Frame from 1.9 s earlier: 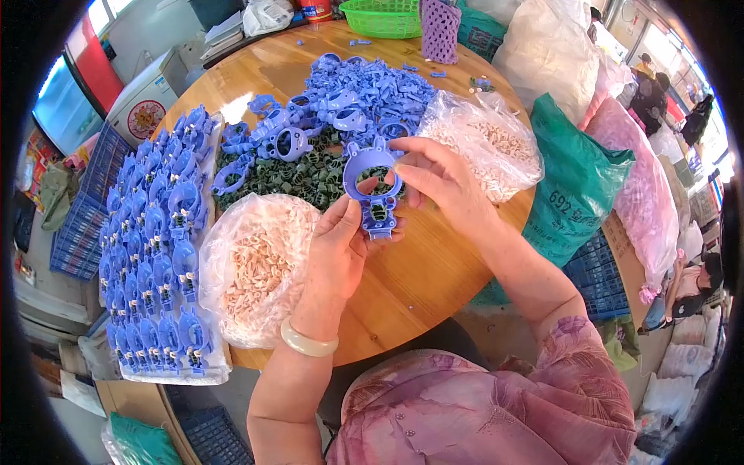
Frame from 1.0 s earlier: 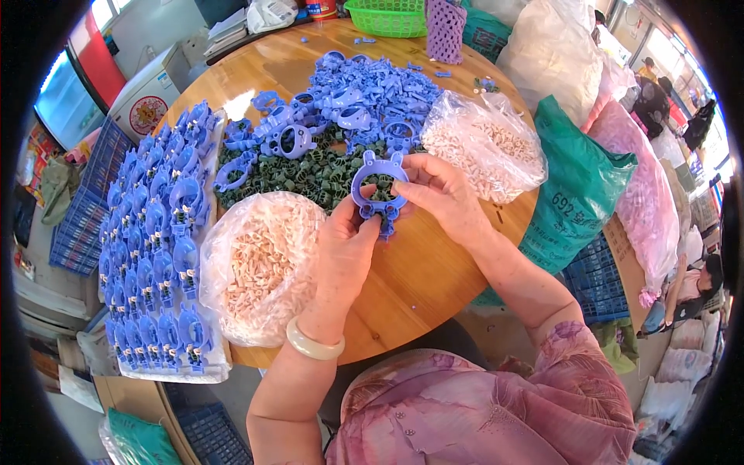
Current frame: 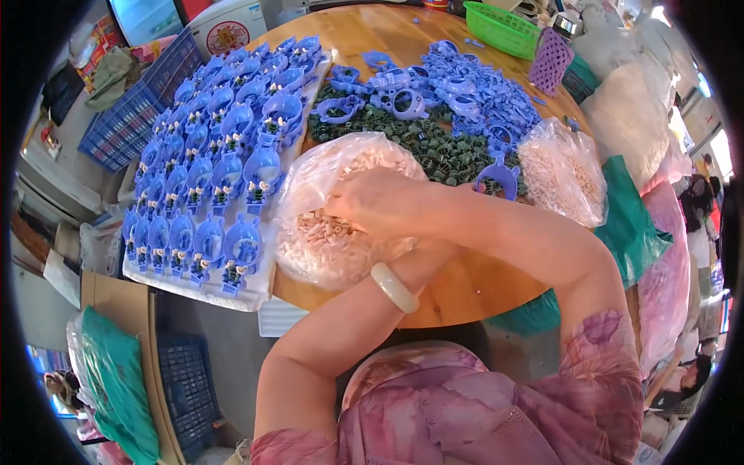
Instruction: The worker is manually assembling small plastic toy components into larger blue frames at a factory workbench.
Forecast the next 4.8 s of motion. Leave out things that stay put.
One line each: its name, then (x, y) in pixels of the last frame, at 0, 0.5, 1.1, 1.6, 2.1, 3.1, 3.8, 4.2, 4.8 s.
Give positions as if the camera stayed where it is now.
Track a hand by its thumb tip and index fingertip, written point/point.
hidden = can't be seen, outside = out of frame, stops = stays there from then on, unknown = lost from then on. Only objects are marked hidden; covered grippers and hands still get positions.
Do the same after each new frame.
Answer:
blue plastic ring frame: (496, 183) (497, 176) (476, 197) (477, 174) (483, 170) (481, 189) (479, 185) (474, 183) (487, 183)
small cream plastic piece: hidden (349, 196) (470, 176) (485, 185) (493, 188) (493, 209) (492, 204) stops
left hand: (477, 202)/(478, 185) (478, 205)/(478, 188) (471, 200)/(477, 185) (473, 197)/(474, 176) (481, 199)/(482, 167) (493, 221)/(494, 175) (492, 216)/(485, 171) (490, 216)/(482, 170) (483, 195)/(492, 178)
right hand: (351, 218)/(346, 214) (358, 198)/(349, 189) (484, 171)/(479, 166) (495, 183)/(494, 180) (506, 184)/(508, 181) (501, 214)/(508, 209) (502, 209)/(506, 202) (497, 209)/(504, 205) (578, 172)/(577, 164)

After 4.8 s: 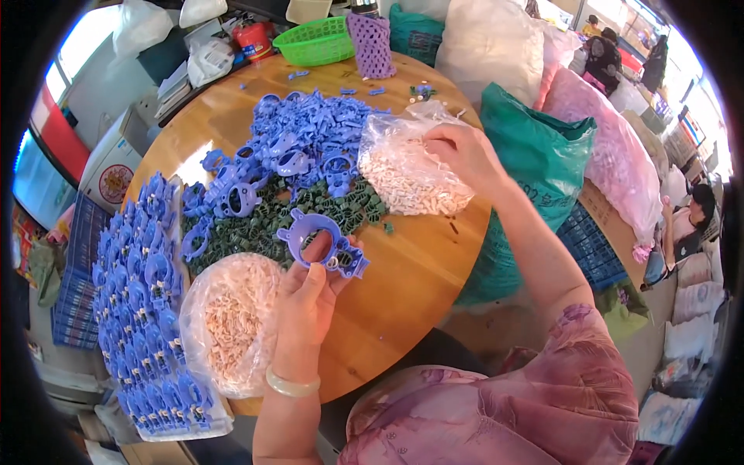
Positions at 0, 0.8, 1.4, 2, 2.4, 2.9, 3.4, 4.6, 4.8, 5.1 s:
blue plastic ring frame: (322, 244) (320, 246) (317, 255) (324, 260) (324, 258) (324, 255) (341, 247) stops
small cream plastic piece: hidden (415, 172) (337, 245) (339, 250) (340, 253) (339, 252) (355, 262) hidden hidden hidden
left hand: (319, 263)/(329, 231) (320, 264)/(328, 234) (350, 278)/(316, 236) (358, 283)/(318, 239) (358, 282)/(320, 239) (357, 281)/(320, 237) (324, 269)/(342, 242) (314, 260)/(317, 239) stops
right hand: (433, 148)/(429, 139) (423, 162)/(416, 161) (349, 249)/(355, 241) (350, 259)/(354, 250) (353, 257)/(354, 250) (351, 255)/(352, 245) (346, 215)/(334, 217) (348, 233)/(367, 232) (351, 236)/(364, 235) (351, 197)/(358, 196)

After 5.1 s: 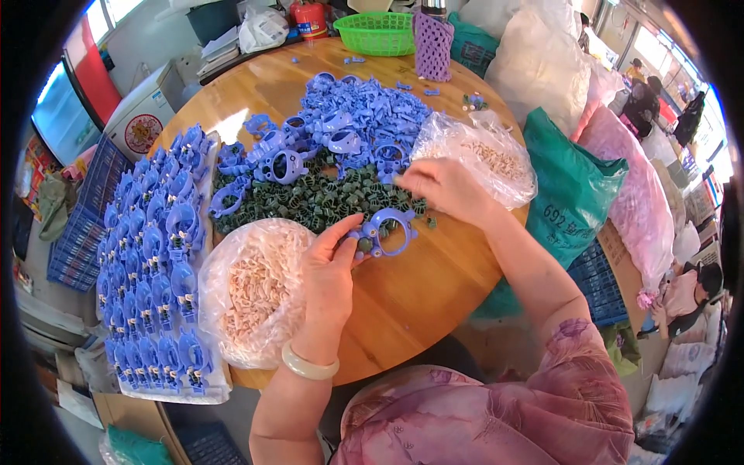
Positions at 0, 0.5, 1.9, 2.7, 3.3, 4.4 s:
blue plastic ring frame: (385, 232) (380, 228) (391, 245) (395, 251) (392, 252) (386, 238)
right hand: (404, 184)/(409, 185) (409, 124)/(407, 122) (393, 228)/(381, 218) (396, 232)/(379, 226) (394, 237)/(381, 230) (349, 170)/(342, 163)

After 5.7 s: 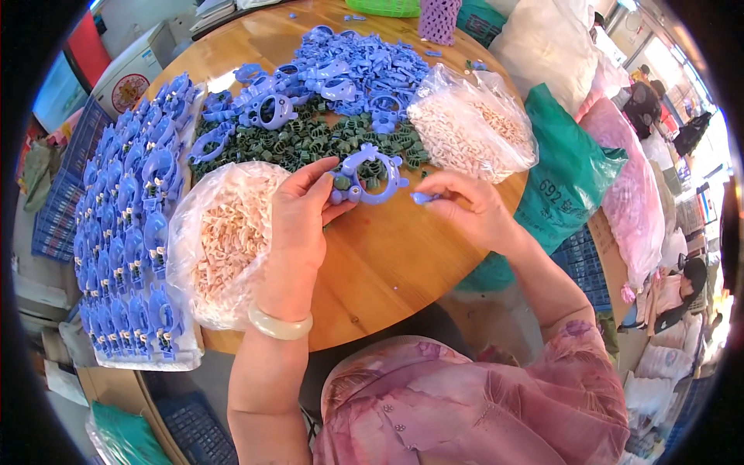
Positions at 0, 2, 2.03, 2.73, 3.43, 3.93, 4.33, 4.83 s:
small blue plastic limb: (358, 157) (364, 160) (364, 160) (368, 166) (371, 169) (371, 165) (383, 178) hidden
small blue plastic limb: (423, 198) (367, 194) (367, 195) (364, 201) (373, 202) (378, 200) (379, 203) hidden
left hand: (328, 173)/(337, 162) (334, 174)/(343, 161) (335, 174)/(343, 161) (338, 177)/(344, 163) (340, 178)/(345, 162) (338, 177)/(343, 159) (347, 177)/(356, 151) (346, 202)/(347, 158)
right hand: (431, 207)/(421, 191) (383, 206)/(373, 184) (383, 207)/(373, 184) (392, 208)/(369, 192) (381, 215)/(370, 194) (401, 203)/(397, 179) (412, 168)/(396, 161) (407, 193)/(402, 181)

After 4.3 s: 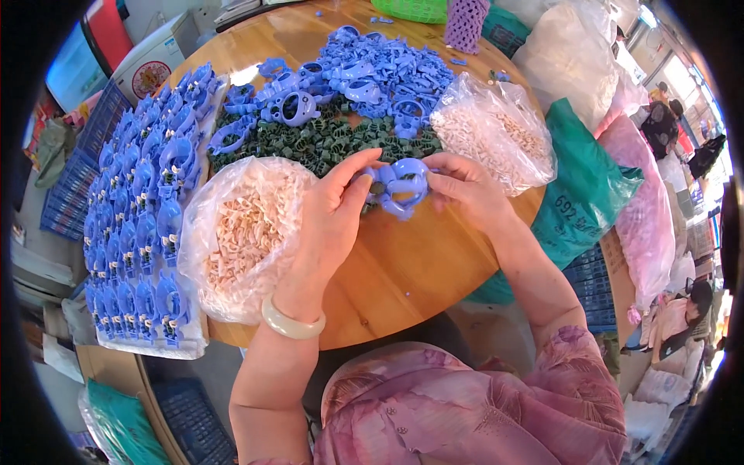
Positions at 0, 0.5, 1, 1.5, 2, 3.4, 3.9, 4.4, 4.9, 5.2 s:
blue plastic ring frame: (398, 186) (388, 184) (180, 155) (119, 222) (132, 212) hidden hidden hidden hidden hidden
blue plastic ring frame: (408, 114) (408, 114) (408, 114) (408, 114) (408, 114) (377, 142) (383, 131) (366, 146) (329, 133) (330, 132)
small dark green plastic piece: hidden hidden hidden hidden hidden hidden hidden hidden (391, 192) (385, 208)
left hand: (366, 180)/(376, 155) (363, 205)/(367, 161) (176, 202)/(148, 162) (125, 219)/(104, 211) (143, 222)/(120, 204) (364, 170)/(360, 150) (363, 171)/(346, 137) (353, 160)/(355, 135) (318, 144)/(322, 124) (318, 142)/(323, 122)
right hand: (431, 176)/(415, 168) (425, 201)/(420, 188) (453, 184)/(447, 175) (437, 186)/(432, 182) (438, 196)/(432, 190) (393, 170)/(387, 138) (406, 142)/(394, 122) (392, 161)/(373, 147) (384, 206)/(376, 192) (394, 215)/(390, 203)

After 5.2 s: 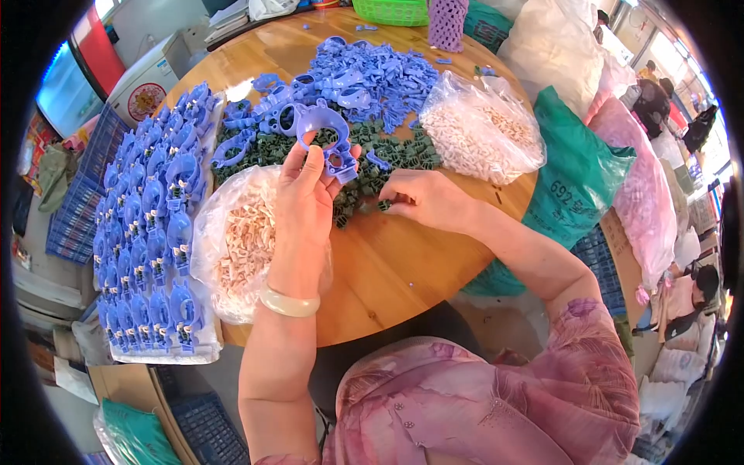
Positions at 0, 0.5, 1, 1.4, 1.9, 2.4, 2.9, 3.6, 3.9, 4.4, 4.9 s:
blue plastic ring frame: (325, 137) (331, 140) (344, 142) (352, 144) (365, 145) (369, 147) (381, 150) (378, 151) (375, 151) (378, 148) (366, 150)
small dark green plastic piece: (384, 205) (409, 197) (407, 196) (410, 192) (376, 173) (379, 182) hidden hidden hidden hidden (387, 174)
small cream plastic piece: hidden hidden hidden hidden hidden hidden hidden (250, 245) (248, 210) (265, 207) (365, 149)
left hand: (316, 146)/(319, 128) (320, 148)/(323, 130) (333, 151)/(334, 132) (341, 155)/(347, 135) (356, 164)/(357, 136) (359, 163)/(366, 140) (373, 167)/(388, 145) (380, 160)/(387, 148) (379, 159)/(386, 148) (351, 162)/(366, 148) (366, 167)/(370, 146)
right hand: (393, 211)/(388, 200) (417, 207)/(416, 195) (414, 205)/(412, 198) (416, 199)/(414, 194) (394, 181)/(397, 178) (398, 180)/(394, 178) (317, 232)/(300, 223) (261, 240)/(248, 235) (269, 229)/(256, 222) (274, 209)/(268, 201) (377, 147)/(374, 140)

